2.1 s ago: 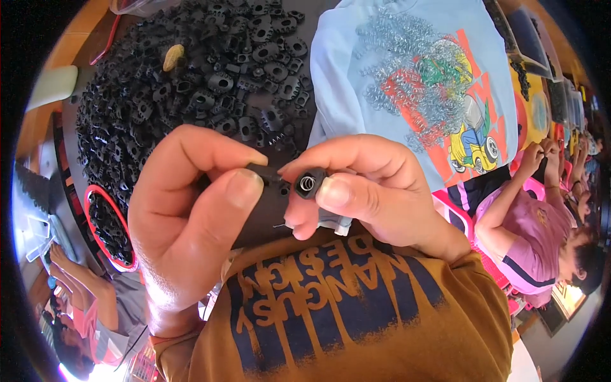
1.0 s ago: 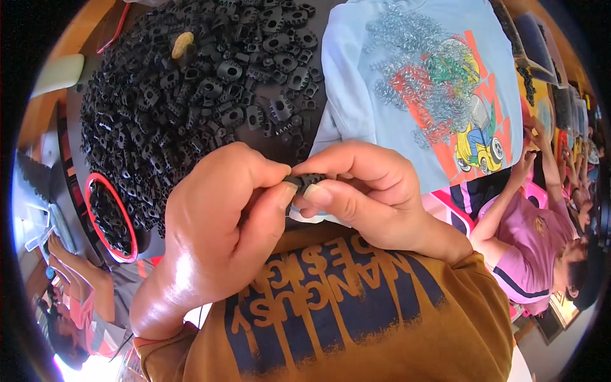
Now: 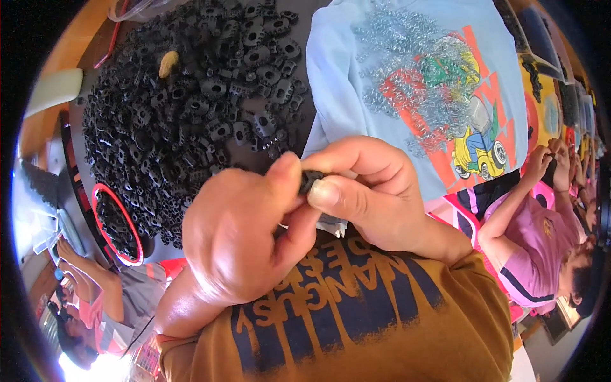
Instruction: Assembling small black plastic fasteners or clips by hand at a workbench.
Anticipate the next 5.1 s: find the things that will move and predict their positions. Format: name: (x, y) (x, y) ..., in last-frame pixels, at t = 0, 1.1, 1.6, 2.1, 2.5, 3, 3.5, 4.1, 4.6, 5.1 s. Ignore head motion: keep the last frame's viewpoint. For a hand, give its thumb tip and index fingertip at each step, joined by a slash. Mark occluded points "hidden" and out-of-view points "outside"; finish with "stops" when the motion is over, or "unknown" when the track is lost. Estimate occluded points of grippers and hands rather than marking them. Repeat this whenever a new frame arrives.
black plastic cord lock housing: (311, 181) outside hidden hidden hidden hidden hidden hidden hidden hidden
black plastic plunger: hidden hidden (139, 246) (162, 282) (205, 301) (226, 281) hidden hidden hidden hidden
left hand: (299, 192)/(297, 157) (244, 231)/(233, 224) (102, 275)/(152, 185) (109, 306)/(152, 211) (191, 317)/(188, 234) (228, 298)/(201, 211) (202, 176)/(198, 144) (251, 164)/(248, 139) (239, 143)/(232, 120) (239, 160)/(233, 147)
right hand: (326, 193)/(297, 179) outside unknown

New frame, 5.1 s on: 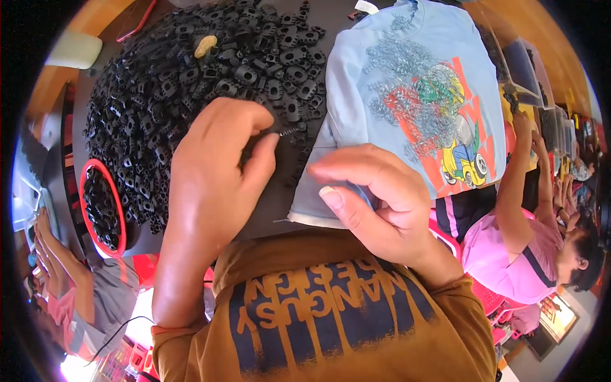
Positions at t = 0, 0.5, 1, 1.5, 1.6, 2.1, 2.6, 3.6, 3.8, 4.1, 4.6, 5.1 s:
black plastic plunger: hidden hidden hidden hidden hidden hidden hidden (260, 159) (271, 161) (287, 164) (311, 168) (325, 180)
small metal spring: (285, 133) (290, 133) (282, 128) (324, 176) (325, 180) (320, 181) (323, 184) (329, 189) (334, 183) (333, 186) (333, 183) hidden
black plastic cord lock housing: hidden (328, 166) (342, 165) (338, 166) (337, 167) (328, 175) (322, 188) (329, 188) (334, 182) (333, 185) (334, 182) (333, 188)
left hand: (263, 141)/(264, 124) (274, 146)/(278, 130) (269, 139)/(270, 131) (303, 179)/(305, 171) (303, 181)/(307, 174) (298, 185)/(304, 179) (299, 189)/(304, 180) (265, 160)/(281, 135) (257, 160)/(278, 145) (274, 156)/(288, 142) (299, 173)/(311, 147) (316, 185)/(325, 167)
right hand: (330, 195)/(322, 171) (324, 187)/(322, 145) (336, 188)/(330, 137) (325, 185)/(326, 139) (325, 185)/(324, 142) (320, 189)/(318, 152) (317, 192)/(310, 160) (320, 192)/(314, 166) (319, 196)/(314, 168) (318, 197)/(315, 168) (317, 199)/(325, 171) (316, 203)/(326, 180)

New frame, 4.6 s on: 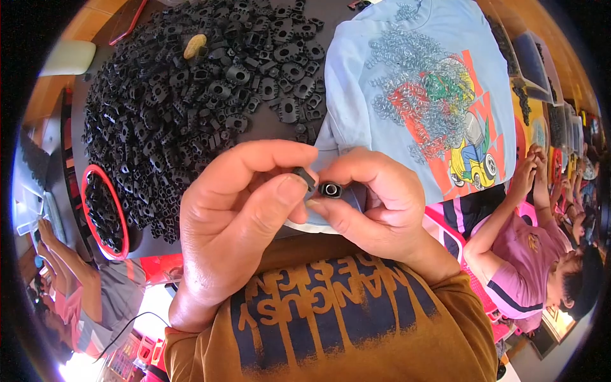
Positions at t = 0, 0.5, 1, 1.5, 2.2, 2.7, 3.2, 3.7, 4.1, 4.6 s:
black plastic plunger: (304, 179) (319, 191) (315, 186) (312, 189) hidden hidden hidden hidden hidden hidden
black plastic cord lock housing: (330, 189) (330, 196) (329, 191) (322, 193) (331, 189) (341, 179) (335, 173) (314, 172) hidden hidden
left hand: (290, 185)/(303, 155) (308, 197)/(319, 176) (298, 193)/(308, 166) (291, 195)/(304, 175) (294, 199)/(323, 167) (305, 188)/(333, 148) (312, 190)/(317, 141) (296, 190)/(290, 144) (247, 210)/(227, 177) (214, 244)/(206, 237)
right hand: (313, 207)/(320, 178) (312, 211)/(321, 189) (320, 205)/(322, 183) (317, 206)/(319, 187) (324, 205)/(325, 184) (327, 196)/(326, 178) (329, 192)/(324, 174) (307, 190)/(303, 176) unknown

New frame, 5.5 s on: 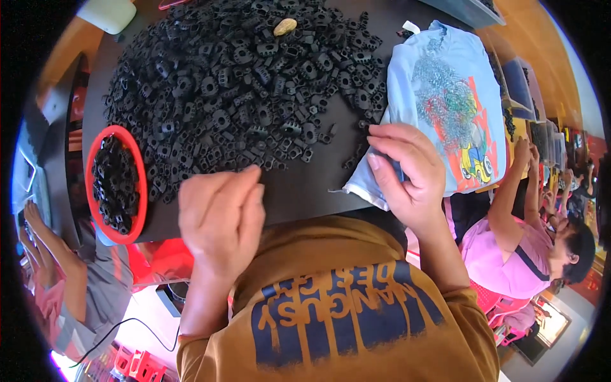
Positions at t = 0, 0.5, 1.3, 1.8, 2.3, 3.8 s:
black plastic cord lock housing: hidden hidden (419, 168) (431, 170) (432, 162) (445, 165)
left hand: (249, 184)/(251, 168) (248, 139)/(251, 122) (399, 129)/(417, 123) (413, 117)/(427, 106) (413, 124)/(425, 114) (348, 193)/(375, 169)
right hand: (372, 159)/(375, 145) (370, 163)/(375, 147) (411, 177)/(425, 160) (421, 179)/(436, 157) (423, 178)/(436, 152) (435, 183)/(442, 154)

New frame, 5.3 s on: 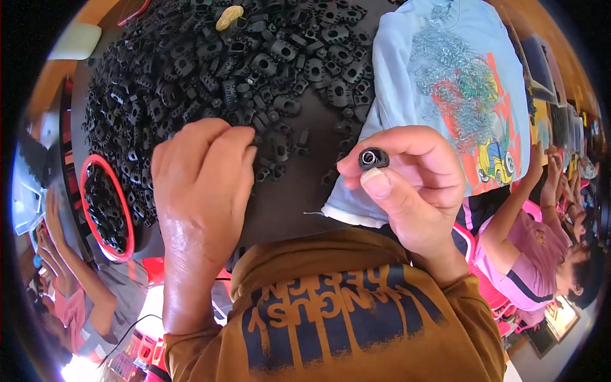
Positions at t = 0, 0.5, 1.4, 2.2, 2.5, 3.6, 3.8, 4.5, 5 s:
black plastic cord lock housing: (373, 159) (364, 164) (367, 163) (395, 141) (393, 146) (394, 152) (390, 156) (388, 162) (384, 159)
small metal spring: (368, 158) (360, 163) (361, 162) (392, 139) (389, 144) (389, 150) (384, 154) hidden hidden
black plastic plunger: hidden hidden hidden hidden hidden (368, 139) (380, 142) (376, 151) (381, 151)
left hand: (238, 153)/(244, 129) (278, 177)/(289, 148) (287, 159)/(299, 128) (296, 173)/(318, 143) (325, 169)/(340, 136) (354, 146)/(371, 118) (360, 148)/(379, 123) (360, 148)/(370, 133) (353, 154)/(375, 138)
right hand: (364, 185)/(366, 142) (353, 190)/(359, 149) (358, 188)/(358, 148) (397, 165)/(393, 132) (389, 170)/(390, 132) (389, 174)/(389, 138) (385, 177)/(385, 147) (381, 179)/(382, 155) (375, 174)/(376, 158)

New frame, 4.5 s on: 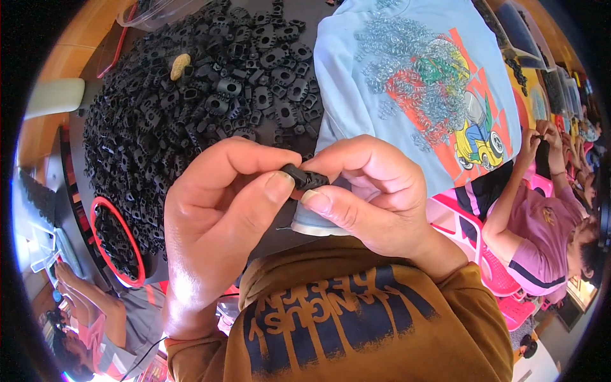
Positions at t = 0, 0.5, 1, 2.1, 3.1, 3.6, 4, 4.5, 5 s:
black plastic cord lock housing: hidden hidden hidden hidden hidden (247, 146) (264, 214) (261, 219) (265, 219)
left hand: (275, 177)/(289, 157) (279, 181)/(292, 163) (284, 181)/(297, 143) (289, 182)/(289, 139) (209, 95)/(210, 72) (216, 160)/(219, 138) (250, 227)/(237, 210) (196, 199)/(187, 183) (192, 183)/(185, 167)
right hand: (311, 198)/(306, 176) (309, 193)/(309, 177) (323, 198)/(316, 177) (326, 190)/(303, 162) (297, 191)/(282, 180) (287, 194)/(274, 158) (267, 229)/(255, 202) (269, 232)/(246, 209) (271, 233)/(250, 207)

